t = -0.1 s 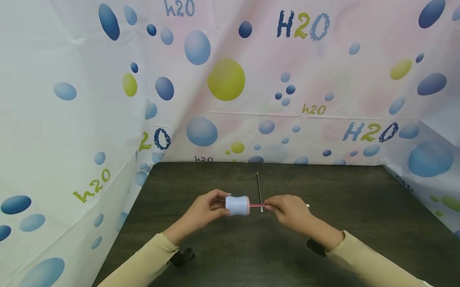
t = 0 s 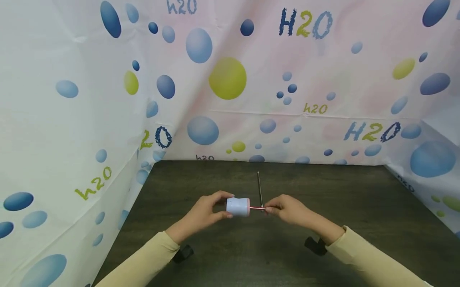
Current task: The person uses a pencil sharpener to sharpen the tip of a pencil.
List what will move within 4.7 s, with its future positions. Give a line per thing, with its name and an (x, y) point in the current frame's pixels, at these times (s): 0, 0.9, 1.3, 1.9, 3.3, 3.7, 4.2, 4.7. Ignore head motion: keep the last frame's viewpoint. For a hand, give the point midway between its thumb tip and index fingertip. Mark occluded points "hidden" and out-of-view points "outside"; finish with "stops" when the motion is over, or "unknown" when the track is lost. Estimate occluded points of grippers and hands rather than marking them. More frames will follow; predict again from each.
red pencil with white eraser: (275, 210) (278, 202) (277, 202) (280, 204) (277, 211) (276, 198) (275, 210) (278, 201)
left hand: (231, 206) (231, 205) (231, 201) (233, 208) (236, 205) (232, 197) (235, 203) (231, 202)
right hand: (263, 212) (266, 203) (265, 206) (267, 206) (266, 213) (272, 198) (265, 211) (273, 199)

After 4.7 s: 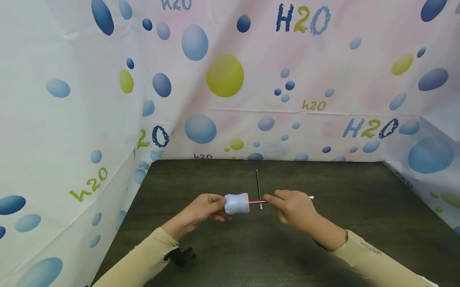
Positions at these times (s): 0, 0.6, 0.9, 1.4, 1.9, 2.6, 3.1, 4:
red pencil with white eraser: (277, 200) (276, 198) (276, 200) (274, 206) (276, 198) (277, 197) (274, 210) (275, 202)
right hand: (271, 198) (265, 199) (271, 198) (263, 208) (271, 197) (265, 199) (262, 213) (265, 202)

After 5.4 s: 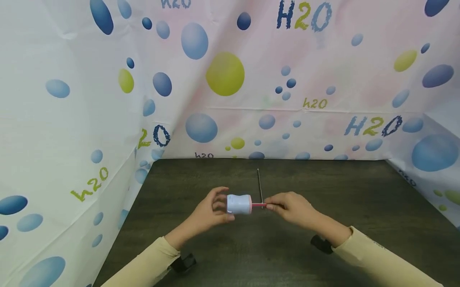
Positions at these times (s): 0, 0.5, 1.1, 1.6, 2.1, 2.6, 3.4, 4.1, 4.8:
light blue pencil sharpener with pink top: (239, 204) (238, 205) (238, 210) (242, 218) (238, 213) (239, 213) (244, 216) (243, 208) (239, 214)
red pencil with white eraser: (277, 206) (276, 205) (278, 203) (280, 221) (279, 208) (278, 216) (281, 217) (280, 210) (280, 207)
left hand: (232, 204) (232, 210) (229, 207) (233, 220) (232, 209) (235, 213) (234, 217) (239, 212) (234, 216)
right hand: (263, 207) (263, 208) (266, 202) (267, 223) (269, 206) (264, 217) (266, 218) (264, 212) (268, 206)

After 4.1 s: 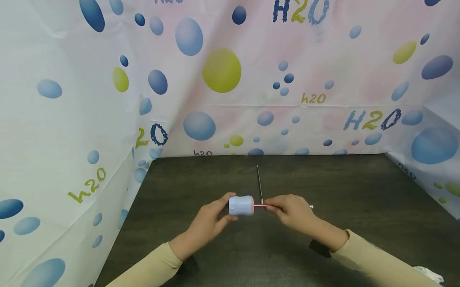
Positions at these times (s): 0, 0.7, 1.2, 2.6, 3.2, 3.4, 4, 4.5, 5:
light blue pencil sharpener with pink top: (242, 206) (238, 212) (242, 207) (241, 209) (242, 204) (241, 208) (243, 214) (223, 197) (223, 192)
red pencil with white eraser: (279, 206) (279, 204) (279, 211) (279, 208) (281, 202) (281, 203) (280, 220) (291, 206) (292, 206)
left hand: (238, 210) (233, 213) (236, 210) (235, 211) (229, 201) (234, 209) (235, 218) (216, 199) (218, 196)
right hand: (263, 209) (266, 204) (265, 213) (263, 210) (265, 205) (267, 202) (269, 222) (287, 211) (284, 208)

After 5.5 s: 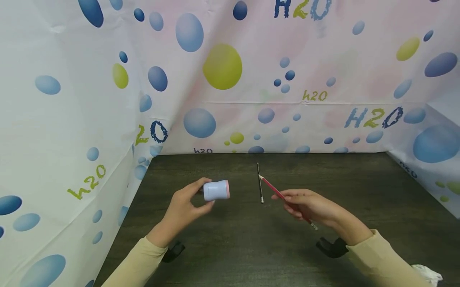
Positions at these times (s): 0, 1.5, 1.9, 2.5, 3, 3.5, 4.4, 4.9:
light blue pencil sharpener with pink top: (216, 190) (212, 197) (212, 199) (210, 199) (210, 200) (209, 200) (203, 197) (197, 191)
red pencil with white eraser: (287, 203) (269, 189) (258, 180) (238, 177) (235, 180) stops
left hand: (211, 194) (207, 201) (206, 201) (204, 203) (204, 204) (203, 203) (198, 199) (192, 194)
right hand: (277, 200) (263, 188) (253, 179) (236, 177) (232, 179) (231, 181) (232, 182) (230, 191)

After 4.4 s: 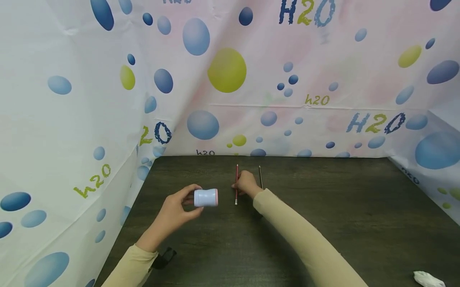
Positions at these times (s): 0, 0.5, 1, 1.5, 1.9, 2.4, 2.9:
light blue pencil sharpener with pink top: (206, 198) (200, 192) (200, 181) (196, 165) (201, 161) (206, 171) (206, 173)
left hand: (201, 200) (194, 195) (195, 184) (196, 169) (202, 164) (205, 174) (206, 176)
right hand: (234, 184) (232, 193) (232, 210) stops

